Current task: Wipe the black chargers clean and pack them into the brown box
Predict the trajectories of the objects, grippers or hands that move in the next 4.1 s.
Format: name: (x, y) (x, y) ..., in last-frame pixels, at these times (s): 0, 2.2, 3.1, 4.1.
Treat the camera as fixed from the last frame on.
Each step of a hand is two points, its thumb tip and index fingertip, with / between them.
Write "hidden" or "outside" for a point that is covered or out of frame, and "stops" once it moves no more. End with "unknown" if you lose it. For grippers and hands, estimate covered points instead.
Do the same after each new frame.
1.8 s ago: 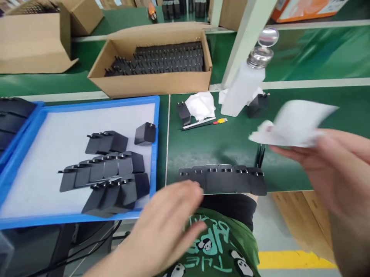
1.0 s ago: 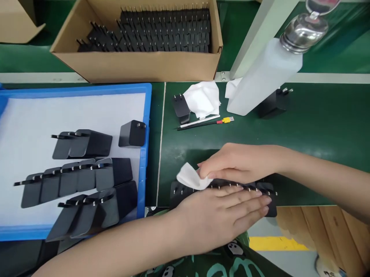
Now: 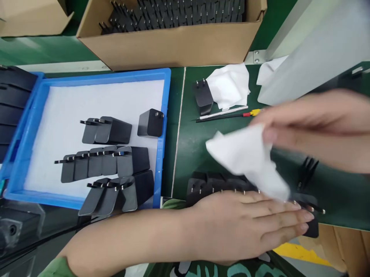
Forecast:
white wiping cloth: (247, 156) (360, 218) outside (297, 255)
left hand: (267, 236)/(305, 227) (271, 254)/(306, 229) (240, 215)/(249, 172) (238, 200)/(253, 172)
right hand: (248, 129)/(255, 147) outside outside (303, 247)/(314, 260)

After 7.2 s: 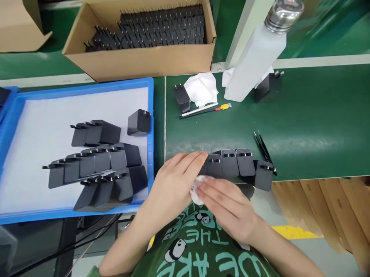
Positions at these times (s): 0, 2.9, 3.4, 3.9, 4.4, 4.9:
white wiping cloth: (197, 191) hidden hidden hidden (245, 168) (238, 171)

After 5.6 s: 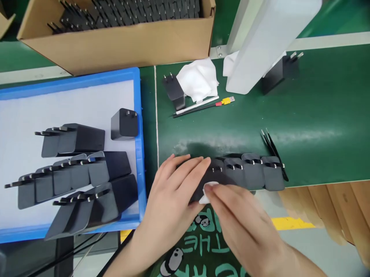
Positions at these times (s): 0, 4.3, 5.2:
white wiping cloth: (208, 192) (177, 247) (195, 224)
bunch of three black chargers: (202, 177) hidden (179, 202)

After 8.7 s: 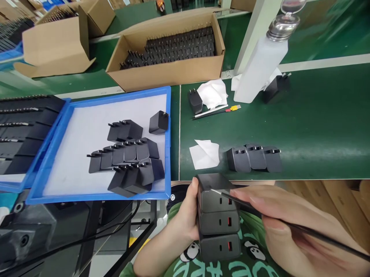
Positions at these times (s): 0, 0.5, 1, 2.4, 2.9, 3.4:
black tweezers: (289, 224) (281, 225) (280, 226) (274, 213) (272, 216) (270, 218)
left hand: (193, 179)/(224, 190) (194, 180)/(221, 186) (195, 181)/(220, 183) (197, 180)/(223, 190) stops
right hand: (264, 222)/(247, 206) (258, 217)/(243, 212) (252, 216)/(242, 216) (257, 211)/(244, 209) unknown

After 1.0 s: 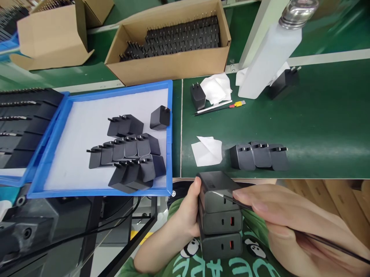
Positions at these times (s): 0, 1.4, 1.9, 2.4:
black tweezers: (290, 229) (286, 215) (283, 218) (281, 221)
left hand: (198, 179)/(223, 181) (199, 178)/(226, 188) stops
right hand: (259, 216)/(249, 217) (265, 211)/(252, 209) unknown

